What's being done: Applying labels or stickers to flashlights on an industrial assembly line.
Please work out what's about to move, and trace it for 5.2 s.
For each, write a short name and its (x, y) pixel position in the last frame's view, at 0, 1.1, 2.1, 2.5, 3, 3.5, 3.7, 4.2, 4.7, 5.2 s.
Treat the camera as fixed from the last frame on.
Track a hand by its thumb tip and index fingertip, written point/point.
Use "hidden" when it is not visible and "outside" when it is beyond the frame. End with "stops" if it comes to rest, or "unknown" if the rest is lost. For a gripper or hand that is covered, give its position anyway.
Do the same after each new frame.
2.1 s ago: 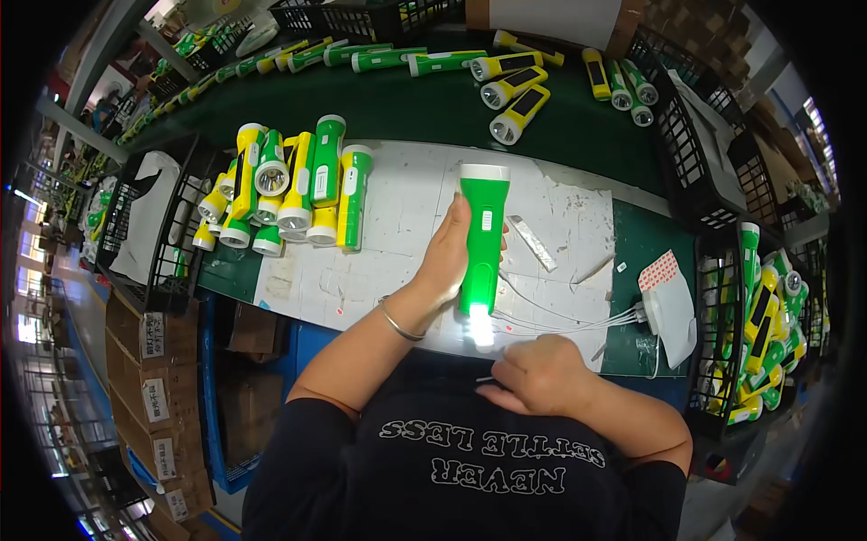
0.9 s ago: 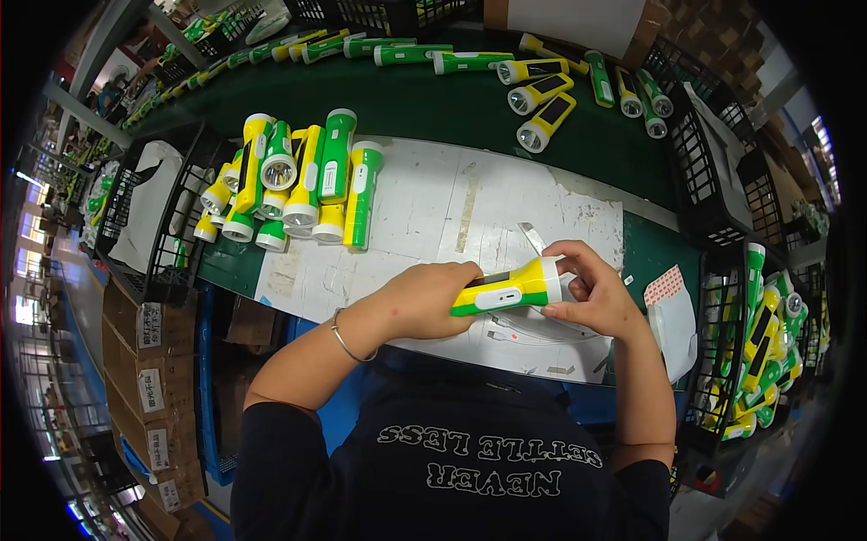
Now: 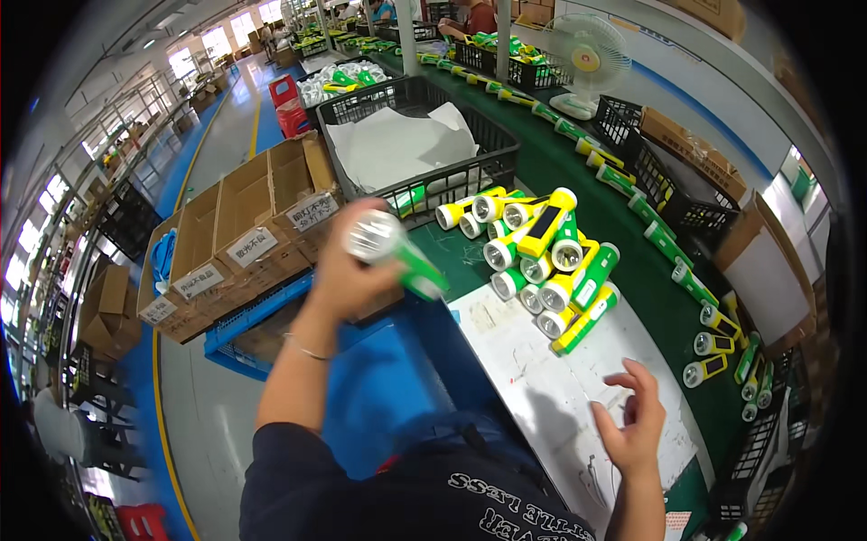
green and yellow flashlight: (706, 371) (707, 371) (627, 441) (630, 444) (630, 434) (628, 444) (635, 453) (628, 447) (621, 440) (643, 445)
white multi-head charging cable: (596, 484) (596, 484) (624, 511) (629, 511) (617, 502) (627, 495) (635, 494) (632, 492) (631, 500) (640, 502)
left hand: (395, 268)/(378, 215) (344, 167)/(330, 150) (637, 421)/(632, 437) (640, 428)/(637, 434) (637, 408)/(637, 426) (635, 447)/(632, 436) (616, 460)/(632, 438) (590, 454)/(609, 431) (610, 445)/(612, 432) (616, 464)/(635, 429)
right hand: (595, 411)/(629, 364) (685, 374)/(696, 369) (640, 475)/(633, 464) (628, 479)/(627, 479) (562, 507)/(577, 514) (650, 461)/(652, 478) (639, 472)/(661, 446) (632, 474)/(657, 442) (631, 460)/(628, 460) (635, 465)/(631, 468)

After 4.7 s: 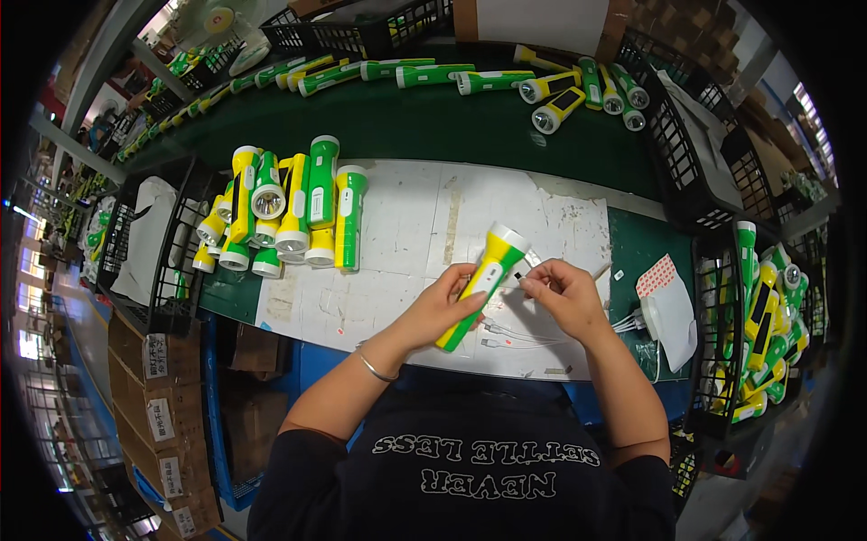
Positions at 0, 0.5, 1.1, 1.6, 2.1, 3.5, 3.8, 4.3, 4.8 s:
green and yellow flashlight: (482, 287) (506, 272) (498, 255) (509, 328) (504, 360) (522, 287) (740, 257) (761, 290) (761, 290)
green and yellow flashlight: (557, 110) (557, 110) (557, 110) (557, 110) (557, 110) (557, 110) (557, 110) (557, 110) (576, 133)
left hand: (481, 297)/(482, 277) (510, 305)/(492, 259) (498, 287)/(483, 248) (516, 318)/(533, 328) (504, 338)/(534, 368) (516, 263)/(536, 281) (526, 450)/(560, 431) (536, 540)/(547, 534) (534, 518)/(534, 503)
right hand: (523, 287)/(525, 287) (532, 289)/(534, 292) (527, 307)/(531, 310) (537, 262)/(537, 280) (551, 296)/(534, 294) (508, 356)/(513, 362) (707, 310)/(709, 315) (682, 206)/(693, 192) (573, 169)/(575, 138)

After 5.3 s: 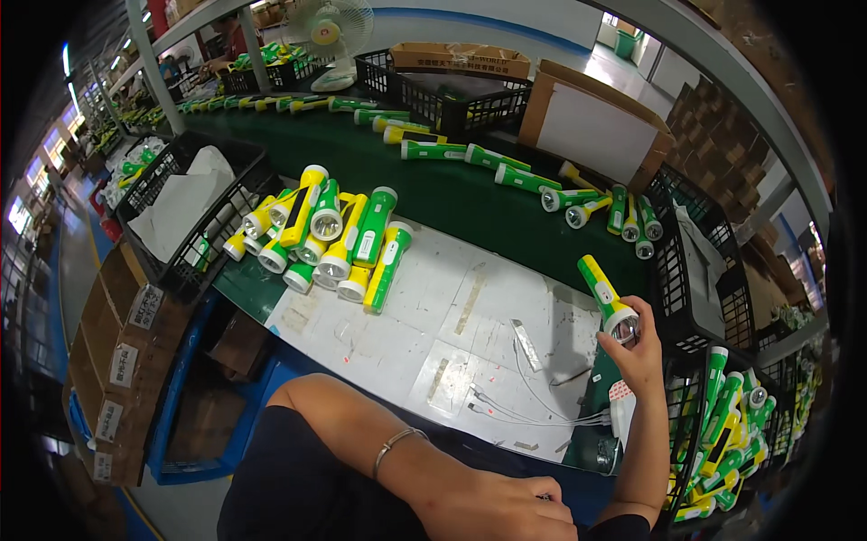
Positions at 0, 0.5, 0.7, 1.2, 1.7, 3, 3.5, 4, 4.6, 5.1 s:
green and yellow flashlight: (607, 296) (565, 346) (550, 371) (487, 360) (497, 358) (497, 368) (485, 346) (499, 339) (510, 350) (490, 319)
white multi-head charging cable: (539, 411) (539, 411) (539, 411) (557, 417) (551, 414) (534, 411) stops
left hand: outside outside (542, 389)/(553, 355) (495, 329)/(505, 346) (507, 335)/(511, 342) (458, 382)/(472, 357) (473, 380)/(472, 350) (490, 373)/(485, 333) (497, 379)/(497, 339) (488, 353)/(483, 317)
right hand: (601, 339)/(622, 303) (614, 350)/(606, 326) (586, 358)/(566, 346) (524, 387)/(526, 374) (511, 393)/(517, 390) (525, 390)/(532, 352) (515, 368)/(525, 346) (520, 361)/(519, 361) (523, 370)/(525, 374) (514, 383)/(519, 379)

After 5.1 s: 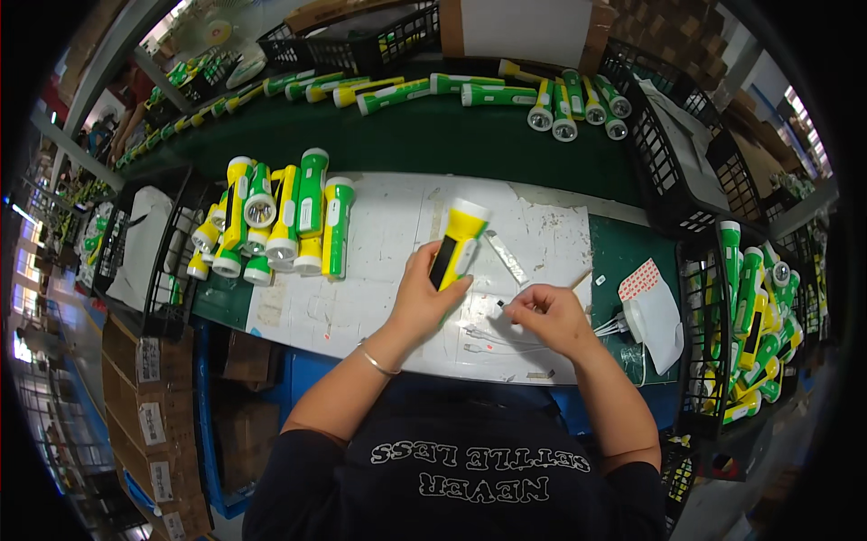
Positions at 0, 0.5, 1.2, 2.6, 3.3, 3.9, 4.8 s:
green and yellow flashlight: (457, 248) (742, 233) (748, 270) stops
green and yellow flashlight: (562, 111) (562, 111) (569, 114) (474, 280) (458, 263) (473, 287) (468, 267)
white multi-head charging cable: (545, 334) (524, 337) (524, 337) (573, 332) (561, 338) (537, 334) (540, 334)
left hand: (469, 285)/(452, 247) (479, 285)/(485, 252) (455, 265)/(463, 249) (477, 253)/(489, 260) (443, 233)/(471, 241) (456, 312)/(462, 276) (473, 307)/(457, 262)
right hand: (508, 310)/(513, 304) (716, 265)/(726, 280) (560, 162)/(566, 127) (523, 301)/(530, 299) (461, 336)/(490, 333) (512, 299)/(512, 247) (498, 292)/(498, 291)

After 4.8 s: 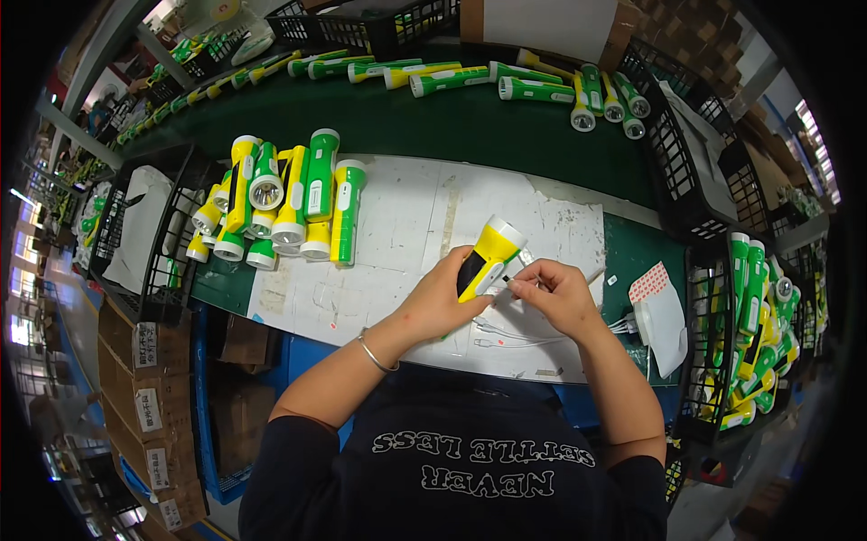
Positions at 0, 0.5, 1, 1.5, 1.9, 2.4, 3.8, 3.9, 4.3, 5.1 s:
green and yellow flashlight: (486, 261) (505, 263) (534, 254) (775, 294) hidden hidden hidden hidden hidden hidden
green and yellow flashlight: (581, 101) (581, 101) (581, 101) (581, 101) (588, 104) (548, 213) (493, 268) (492, 259) (495, 278) (494, 296)
left hand: (487, 301)/(473, 254) (493, 296)/(489, 249) (526, 283)/(512, 227) (507, 267)/(502, 226) (473, 247)/(463, 213) (540, 253)/(529, 195) (487, 233)/(506, 229) (483, 226)/(505, 226) (514, 260)/(510, 245) (474, 330)/(479, 285)
right hand: (514, 288)/(514, 286) (517, 284)/(519, 284) (538, 322)/(546, 299) (764, 281)/(780, 290) (585, 156)/(589, 120) (557, 218)/(556, 192) (502, 379)/(525, 377) (496, 394)/(522, 390) (531, 289)/(558, 302) (529, 319)/(533, 259)

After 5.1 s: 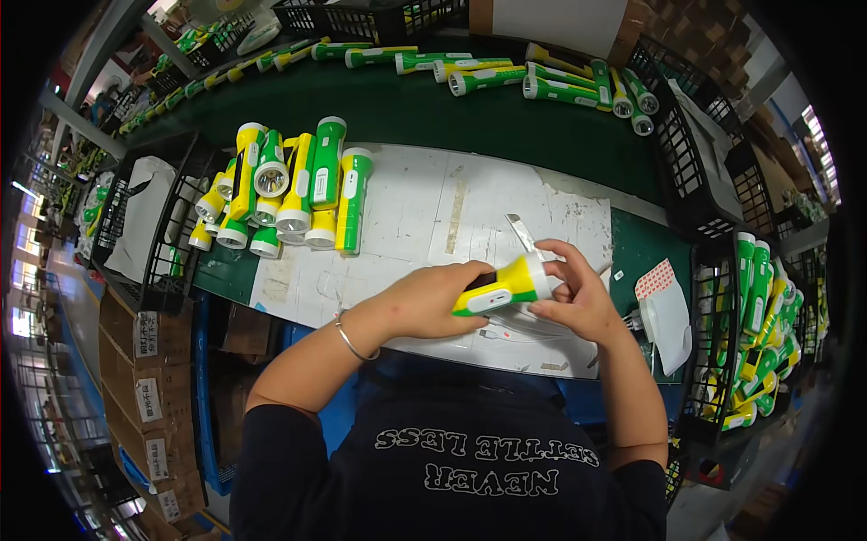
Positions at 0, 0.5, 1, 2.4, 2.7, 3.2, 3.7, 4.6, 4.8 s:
green and yellow flashlight: (499, 288) (498, 256) (512, 259) (760, 284) stops
green and yellow flashlight: (561, 92) (561, 92) (561, 92) (569, 100) (560, 104) (507, 253) (501, 271) (497, 273) (487, 282)
white multi-head charging cable: (555, 329) (560, 327) (560, 328) hidden (568, 330) (598, 315) (588, 330) (578, 333) (559, 335)
left hand: (478, 322)/(484, 277) (498, 299)/(484, 239) (501, 293)/(501, 234) (489, 236)/(473, 194) (478, 223)/(467, 193) (505, 217)/(528, 239) (506, 240)/(519, 253) (495, 242)/(511, 241) (504, 262)/(506, 254)
right hand: (534, 311)/(539, 252) (524, 283)/(526, 280) (528, 279)/(529, 280) (602, 121)/(600, 105) (574, 127)/(582, 121) (543, 287)/(535, 289) (551, 306)/(550, 302) (493, 314)/(515, 320) (526, 288)/(542, 306)

